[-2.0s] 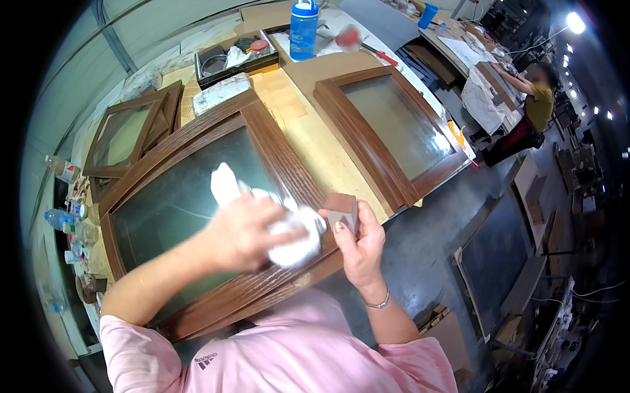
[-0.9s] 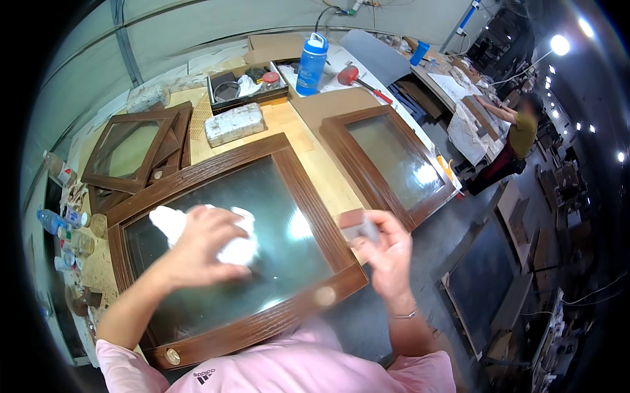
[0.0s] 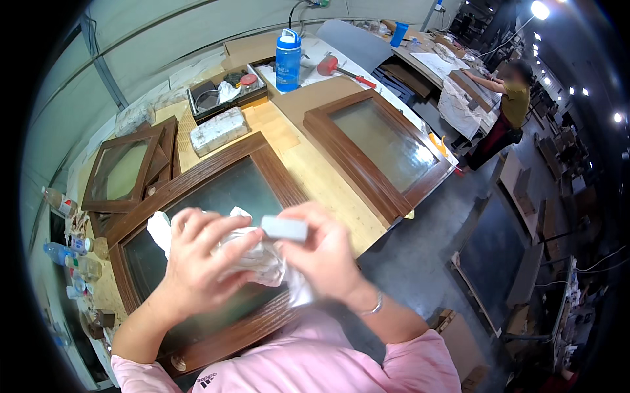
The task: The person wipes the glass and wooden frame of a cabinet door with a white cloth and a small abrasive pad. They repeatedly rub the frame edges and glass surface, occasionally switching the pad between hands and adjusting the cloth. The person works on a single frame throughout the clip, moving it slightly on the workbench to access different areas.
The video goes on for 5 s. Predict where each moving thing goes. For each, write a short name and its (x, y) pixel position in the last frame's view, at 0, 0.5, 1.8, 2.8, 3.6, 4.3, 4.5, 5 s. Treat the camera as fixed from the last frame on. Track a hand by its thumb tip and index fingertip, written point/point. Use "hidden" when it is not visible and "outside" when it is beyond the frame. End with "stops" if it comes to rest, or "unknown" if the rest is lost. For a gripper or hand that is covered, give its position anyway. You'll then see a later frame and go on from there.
white cloth: (246, 253) (246, 250) (225, 148) (250, 258) (263, 248) (293, 223) (255, 242) (244, 252)
small gray sanding block: (285, 229) (286, 132) (313, 277) (357, 253) (378, 293) (315, 311) (325, 310) (405, 229)
left hand: (250, 274)/(256, 234) (239, 263)/(236, 233) (237, 136)/(246, 124) (275, 298)/(287, 282) (290, 283)/(300, 271) (314, 252)/(326, 242) (280, 260)/(286, 245) (276, 283)/(284, 265)
right hand: (277, 242)/(279, 220) (279, 139)/(282, 130) (313, 290)/(302, 273) (353, 261)/(357, 245) (375, 303)/(371, 286) (312, 323)/(315, 300) (322, 322)/(327, 297) (400, 232)/(410, 225)

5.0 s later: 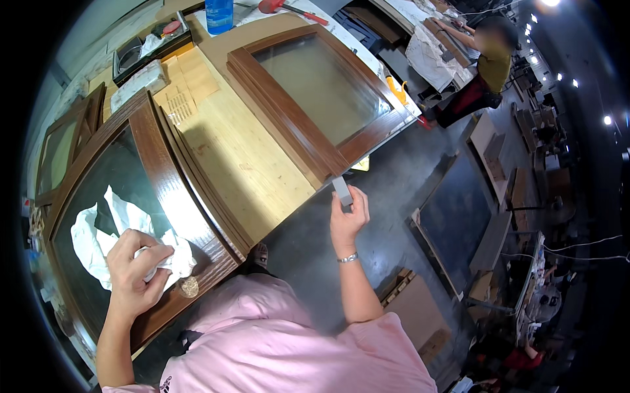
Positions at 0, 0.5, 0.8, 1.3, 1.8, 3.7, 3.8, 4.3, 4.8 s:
white cloth: (123, 239) (123, 240) (135, 241) (122, 308) (107, 348) (127, 270) (131, 275) (85, 294) (85, 294)
small gray sanding block: (342, 192) (339, 192) (345, 181) (172, 268) (153, 278) (257, 232) (251, 235) (162, 326) (95, 300)
large wooden cabinet door with glass: (118, 211) (118, 211) (118, 211) (118, 211) (118, 211) (118, 211) (118, 211) (118, 211) (132, 217)
left hand: (163, 270)/(165, 251) (163, 274)/(162, 253) (212, 290)/(206, 244) (188, 327)/(185, 300) (128, 353)/(122, 341) (177, 325)/(182, 311) (175, 331)/(182, 322) (157, 337)/(133, 315) (97, 313)/(89, 289)
right hand: (336, 195)/(348, 186) (334, 192)/(346, 186) (335, 184)/(346, 180) (172, 298)/(177, 245) (153, 290)/(151, 270) (250, 247)/(270, 216) (242, 249)/(263, 218) (172, 325)/(153, 300) (221, 259)/(221, 253)

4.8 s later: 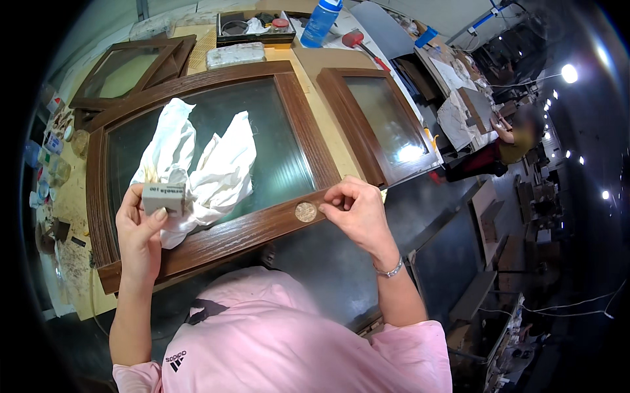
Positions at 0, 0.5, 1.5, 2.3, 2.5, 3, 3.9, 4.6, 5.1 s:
white cloth: (195, 172) (195, 172) (195, 172) (281, 154) (301, 188) (358, 153) (159, 206) (99, 195) (135, 108)
small gray sanding block: (165, 198) (154, 195) hidden (129, 196) (134, 195) (134, 201) (83, 224) hidden hidden
left hand: (164, 210)/(158, 186) (151, 204)/(151, 183) unknown
right hand: (327, 204)/(330, 199) (332, 204)/(333, 200) (334, 204)/(336, 197) (302, 184)/(307, 170) (322, 222)/(316, 213) (356, 191)/(347, 167) (201, 251)/(186, 227) (146, 247)/(161, 192) (196, 274)/(196, 234)

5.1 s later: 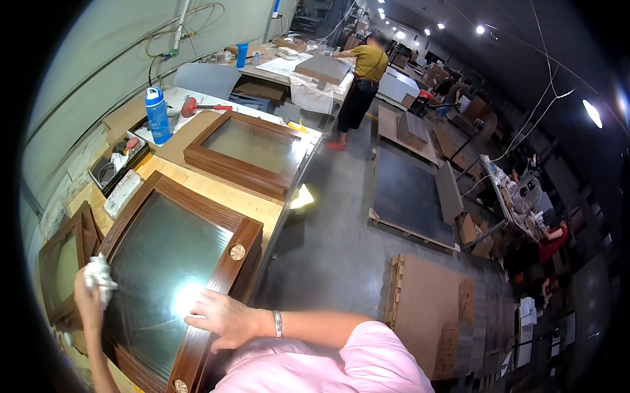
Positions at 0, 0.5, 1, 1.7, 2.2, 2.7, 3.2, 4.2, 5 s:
white cloth: (99, 279) (93, 288) (211, 224) (190, 206) (191, 210) (106, 272) (112, 271) (126, 268) (111, 283)
large wooden cabinet door with glass: (167, 275) (168, 288) (172, 282) (175, 276) (168, 281) (171, 280) (172, 284) (174, 281) (177, 293)
dark flat sanding pad: (154, 363) (154, 363) (154, 363) (154, 363) (154, 363) (154, 363) (154, 363) (154, 363) outside
left hand: (100, 285)/(98, 271) (93, 288)/(90, 268) (188, 225)/(191, 213) (183, 219)/(193, 213) (195, 226)/(204, 211) (104, 281)/(102, 273) (122, 280)/(118, 264) (140, 386)/(134, 380) unknown
right hand: (221, 350)/(196, 321) (227, 349)/(202, 331) (226, 343)/(207, 329) (225, 340)/(205, 327) (224, 340)/(207, 329) (225, 340)/(206, 329) (238, 339)/(218, 332) (273, 316)/(256, 315) (126, 297)/(96, 288)

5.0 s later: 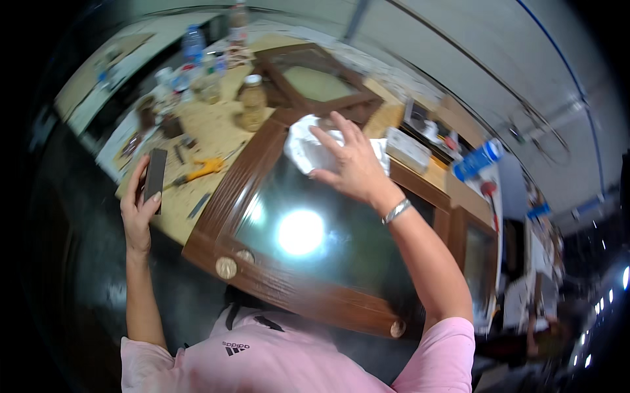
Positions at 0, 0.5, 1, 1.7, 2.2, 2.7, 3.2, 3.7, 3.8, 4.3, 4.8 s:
white cloth: (323, 147) (399, 150) (402, 150) (398, 155) (400, 157) (397, 157) (409, 157) (422, 173) (423, 175) (422, 174) (411, 164)
small gray sanding block: (188, 142) (188, 142) (188, 142) (188, 142) (188, 142) (188, 142) (188, 142) (188, 142) (188, 142) (182, 145) (174, 273)
large wooden cabinet door with glass: (330, 231) (343, 198) (346, 198) (321, 212) (321, 216) (326, 216) (350, 216) (355, 223) (354, 226) (345, 222) (336, 219)
dark flat sanding pad: (155, 179) (183, 228) (228, 283) (427, 342) (311, 314) (148, 249) (165, 208) (243, 182) (247, 184) (247, 184) hidden
left hand: (158, 199)/(149, 162) (305, 331)/(308, 312) (251, 305)/(234, 279) (400, 356)/(413, 343) (307, 332)/(300, 315) (164, 261)/(143, 236) (175, 221)/(162, 204) (234, 182)/(231, 166) (212, 162)/(209, 155) (186, 147)/(181, 141) (181, 276)/(163, 258)
right hand: (319, 173)/(319, 132) (412, 168)/(403, 151) (403, 164)/(403, 153) (384, 163)/(390, 151) (383, 163)/(388, 152) (386, 165)/(390, 154) (407, 173)/(409, 161) (413, 179)/(413, 166) (413, 179)/(413, 166) (413, 177)/(412, 165) (405, 170)/(406, 160)

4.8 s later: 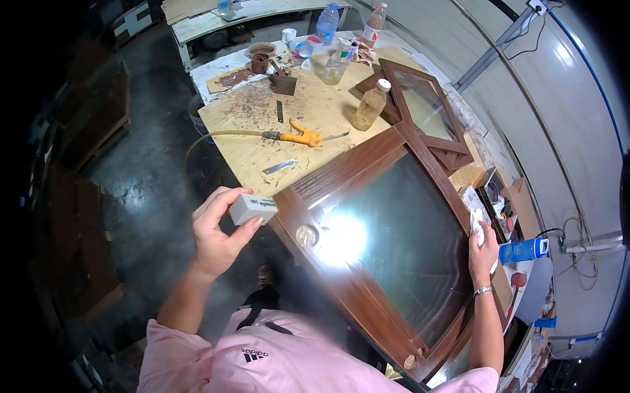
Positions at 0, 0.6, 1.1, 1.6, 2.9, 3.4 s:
white cloth: (478, 229) (476, 217) (476, 217) (479, 221) (474, 227) (413, 374)
small gray sanding block: (253, 209) (245, 203) (246, 200) (280, 243) outside (436, 363)
large wooden cabinet door with glass: (399, 244) (399, 243) (400, 243) (396, 246) (408, 268) (462, 324)
left hand: (253, 216)/(246, 189) (253, 209)/(246, 196) (252, 202)/(246, 189) (286, 249)/(280, 237) (411, 391)/(412, 380) (421, 380)/(410, 337)
right hand: (476, 232)/(480, 223) (473, 229)/(479, 220) (473, 228)/(479, 220) (475, 230)/(480, 222) (471, 226)/(473, 217) (413, 369)/(413, 350)

